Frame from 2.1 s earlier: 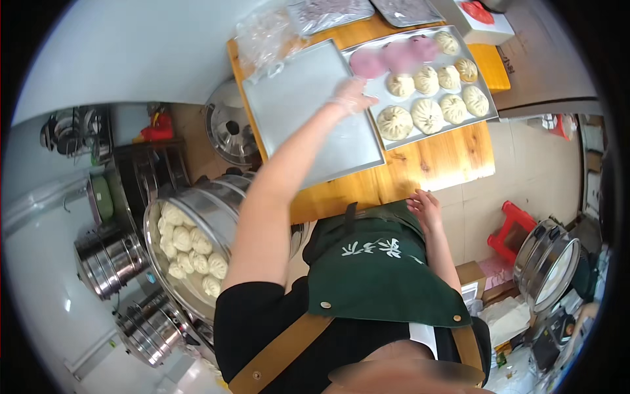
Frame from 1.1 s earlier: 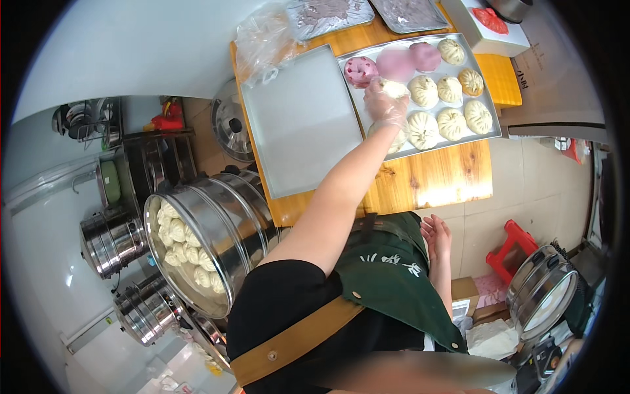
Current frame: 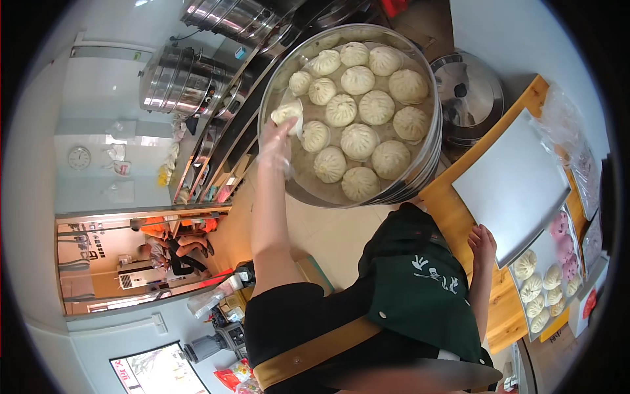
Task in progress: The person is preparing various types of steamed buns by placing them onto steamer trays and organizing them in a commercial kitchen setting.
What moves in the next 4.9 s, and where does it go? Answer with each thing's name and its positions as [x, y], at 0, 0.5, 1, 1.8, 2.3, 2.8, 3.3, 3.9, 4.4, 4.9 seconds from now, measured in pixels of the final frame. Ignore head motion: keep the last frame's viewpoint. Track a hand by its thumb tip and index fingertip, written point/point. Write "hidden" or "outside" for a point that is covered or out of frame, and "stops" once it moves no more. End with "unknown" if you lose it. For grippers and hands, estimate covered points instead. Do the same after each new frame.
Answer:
small white pleated bun: [286, 113] [291, 83] hidden hidden hidden hidden hidden hidden hidden hidden
pink speckled bun: [554, 220] [554, 220] [554, 220] [548, 218] [541, 228] [538, 238] [537, 229] [542, 241] [531, 380] [543, 368]
left hand: [296, 118]/[289, 109] [281, 102]/[264, 91] [550, 205]/[562, 191] [567, 216]/[556, 200] [544, 234]/[545, 210] [537, 238]/[539, 223] [536, 224]/[538, 218] [541, 242]/[548, 233] [542, 370]/[542, 369] [538, 369]/[556, 352]
right hand: [483, 227]/[480, 225] [479, 242]/[475, 239] [484, 289]/[480, 283] [468, 323]/[465, 317] [468, 321]/[465, 314] [463, 323]/[461, 317] [465, 310]/[463, 304] [467, 311]/[465, 305] [469, 311]/[467, 305] [516, 382]/[526, 386]

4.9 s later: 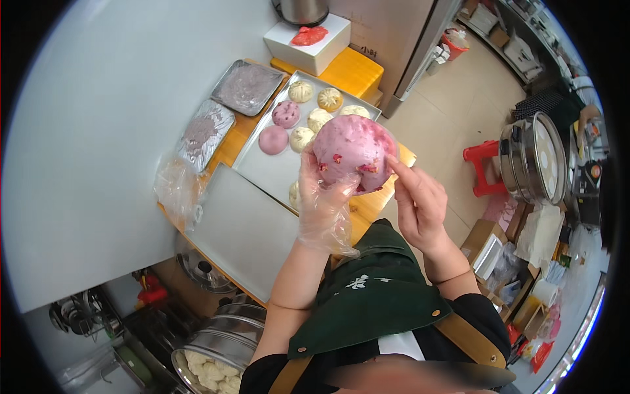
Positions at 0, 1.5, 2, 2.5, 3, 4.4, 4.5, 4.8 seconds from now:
pink speckled bun: [354, 154] [255, 221] [246, 211] stops
pink speckled bun: [273, 140] [273, 140] [273, 140] [275, 143] [257, 145] outside [225, 389] [227, 245]
left hand: [357, 176]/[328, 136] [258, 221]/[248, 218] [256, 176]/[241, 177] [273, 139]/[266, 151] [257, 145]/[251, 145] outside/[222, 386] [229, 390]/[214, 378] [228, 242]/[223, 230]
right hand: [399, 182]/[395, 162] [359, 229]/[350, 214] [369, 219]/[362, 204] [385, 216]/[382, 201] [377, 218]/[372, 204] [315, 291]/[306, 286] [315, 294]/[306, 289] [340, 269]/[331, 259]

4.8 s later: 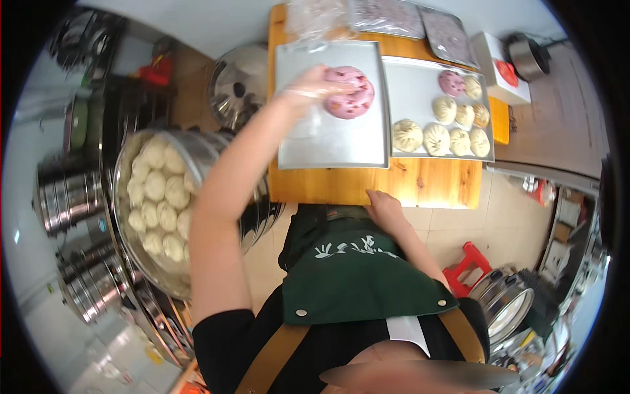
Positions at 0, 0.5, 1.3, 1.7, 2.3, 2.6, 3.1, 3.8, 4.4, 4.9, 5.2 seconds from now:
small white pleated bun: [127, 243] [127, 243] [127, 243] [127, 243] [127, 243] [127, 243] [127, 243] [127, 243] [127, 243] [147, 254] [152, 246]
pink speckled bun: [348, 93] [408, 83] [413, 81] stops
white pleated bun: [444, 109] [444, 109] [444, 109] [444, 109] [444, 109] [444, 106] [445, 109] [317, 148] [171, 271] [175, 275] [175, 275]
left hand: [353, 92]/[346, 80] [408, 81]/[391, 78] [474, 116]/[473, 99] [448, 100]/[441, 90] [425, 120]/[409, 98] [444, 117]/[428, 93] [446, 121]/[441, 98] [332, 150]/[314, 121] [175, 266]/[162, 264] [161, 248]/[147, 245] [165, 235]/[149, 234]
right hand: [368, 208]/[370, 194] [423, 225]/[428, 217] [415, 235]/[421, 230] [418, 231]/[423, 225] [418, 224]/[423, 217] [416, 231]/[422, 223] [416, 229]/[422, 221] [395, 189]/[393, 176] [347, 192]/[339, 180] [339, 192]/[332, 181] [335, 191]/[328, 179]

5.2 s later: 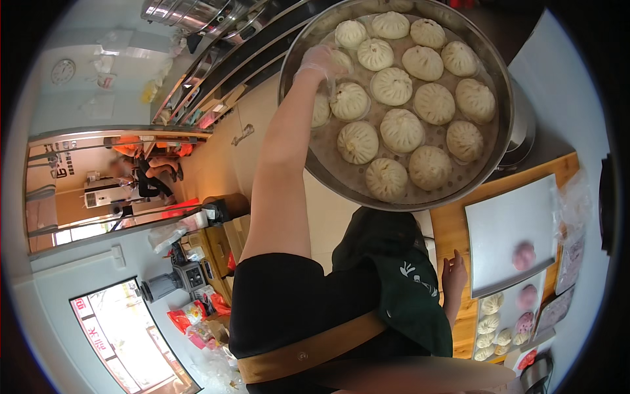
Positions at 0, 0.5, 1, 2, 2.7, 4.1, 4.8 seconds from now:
white pleated bun with dark tip: [349, 101] [349, 101] [348, 87] stops
left hand: [346, 72]/[334, 48] [350, 82]/[339, 52] [356, 102]/[344, 67] [360, 155]/[369, 121] [330, 113]/[317, 88] [325, 104]/[319, 74] [489, 312]/[504, 307]
right hand: [448, 259]/[456, 250] [446, 257]/[455, 248] [447, 257]/[455, 247] [445, 259]/[453, 249] [444, 259]/[452, 250] [442, 263]/[450, 255] [433, 312]/[440, 313]

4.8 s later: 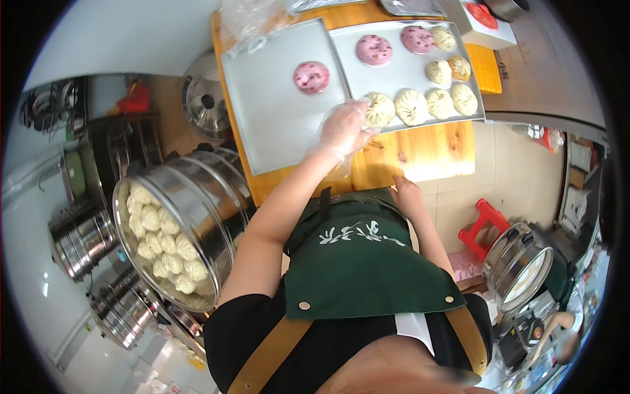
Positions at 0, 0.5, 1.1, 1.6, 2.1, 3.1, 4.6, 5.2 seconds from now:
small white pleated bun: [438, 72] [439, 73] [411, 55] [233, 183] [195, 221] [216, 198] [186, 273] [190, 298]
round white paper liner: hidden hidden [418, 59] [242, 149] [211, 183] [243, 156] [188, 258] [193, 290]
left hand: [374, 131]/[366, 106] [445, 88]/[436, 66] [417, 70]/[404, 45] [260, 178]/[219, 169] [216, 219]/[184, 214] [222, 208]/[203, 186] [198, 282]/[169, 273] [196, 306]/[179, 297]
right hand: [391, 191]/[395, 180] [416, 220]/[422, 213] [414, 199]/[418, 190] [268, 169]/[250, 139] [209, 191]/[197, 170] [238, 152]/[227, 154] [174, 261]/[184, 263] [203, 262]/[183, 265]

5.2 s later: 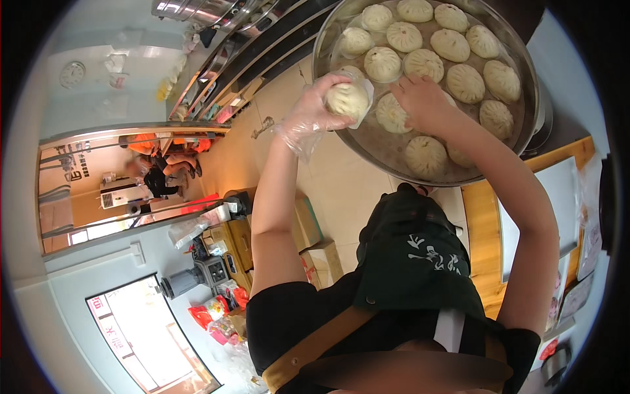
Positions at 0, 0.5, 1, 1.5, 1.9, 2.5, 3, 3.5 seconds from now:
small white pleated bun: [346, 99] [370, 116] [383, 144] [378, 140] [378, 140] [383, 141] [405, 137] [403, 138]
round white paper liner: [358, 102] [380, 116] [389, 146] [383, 142] [383, 142] [388, 140] hidden hidden
large white pleated bun: [394, 112] [394, 112] [394, 112] [394, 112] [394, 112] [396, 103] [410, 102] [409, 102]
stacked steel steamer with buns: [426, 84] [426, 84] [426, 84] [426, 84] [428, 78] [428, 77] [436, 75] [435, 75]
left hand: [355, 122]/[352, 84] [367, 131]/[375, 98] [375, 149]/[390, 127] [313, 90]/[299, 80] [326, 86]/[318, 82] [339, 101]/[345, 98] [359, 98]/[357, 97] [356, 100]/[351, 93]
right hand: [410, 122]/[395, 87] [406, 125]/[391, 83] [420, 104]/[410, 65] [534, 170]/[536, 164] [494, 161]/[501, 161] [496, 161]/[492, 160] [508, 160]/[508, 163] [505, 165]/[506, 166]

